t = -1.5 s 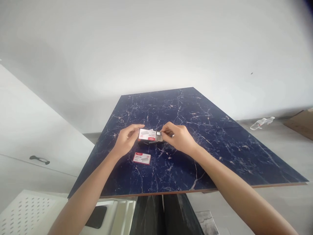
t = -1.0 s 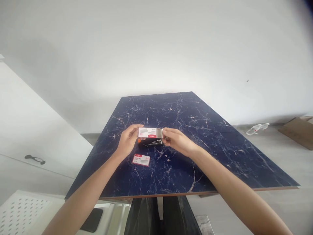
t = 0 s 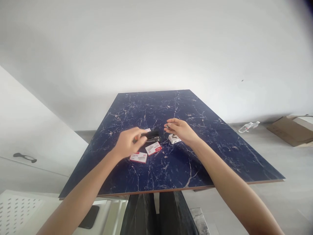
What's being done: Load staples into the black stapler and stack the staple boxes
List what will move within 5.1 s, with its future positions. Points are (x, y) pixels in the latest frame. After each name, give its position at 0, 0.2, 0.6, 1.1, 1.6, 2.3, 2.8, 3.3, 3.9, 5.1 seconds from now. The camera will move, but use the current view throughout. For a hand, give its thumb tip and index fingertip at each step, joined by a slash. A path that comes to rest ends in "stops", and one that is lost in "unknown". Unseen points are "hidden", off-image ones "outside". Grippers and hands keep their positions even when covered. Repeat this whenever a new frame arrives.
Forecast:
red and white staple box: (154, 149) (154, 149) (154, 149) (154, 149) (154, 149) (154, 149) (154, 149) (160, 154) (165, 142) (182, 146)
red and white staple box: (138, 157) (138, 157) (138, 157) (138, 157) (138, 157) (138, 157) (138, 157) (138, 157) (137, 158) (142, 147)
red and white staple box: (147, 131) (147, 131) (147, 131) (147, 131) (147, 131) (147, 131) (147, 131) (147, 131) (143, 138) (140, 143)
silver strip of staples: (165, 129) (164, 130) (164, 131) (164, 134) (164, 136) (160, 137) hidden hidden hidden hidden
left hand: (146, 139)/(147, 133) (137, 135)/(140, 133) (137, 140)/(140, 137) (137, 139)/(140, 136) (137, 139)/(140, 136) (137, 138)/(140, 136) (141, 147)/(141, 140) (152, 142)/(151, 136) (141, 164)/(145, 148) (144, 155)/(150, 134)
right hand: (168, 124)/(168, 123) (166, 129)/(164, 129) (160, 139)/(160, 139) (165, 133)/(162, 132) (168, 135)/(164, 136) (164, 137)/(161, 139) (165, 144)/(164, 142) (158, 148)/(165, 146) (161, 149)/(166, 144) (186, 150)/(176, 141)

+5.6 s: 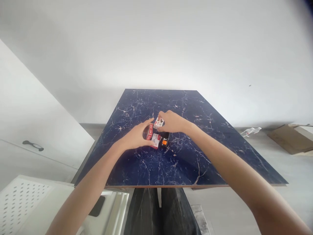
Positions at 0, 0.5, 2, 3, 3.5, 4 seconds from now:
black stapler: (165, 138) (165, 138) (170, 133) (170, 130) stops
red and white staple box: (155, 141) (156, 141) (162, 142) (165, 142) stops
white staple box with dark markings: (159, 121) (162, 130) stops
left hand: (156, 146)/(155, 120) (155, 147)/(160, 136) (158, 149)/(161, 126) (165, 150)/(164, 131) (163, 150)/(160, 131) (164, 150)/(158, 126)
right hand: (159, 130)/(159, 120) (172, 126)/(174, 123) (168, 135)/(170, 132) (169, 136)/(169, 132) stops

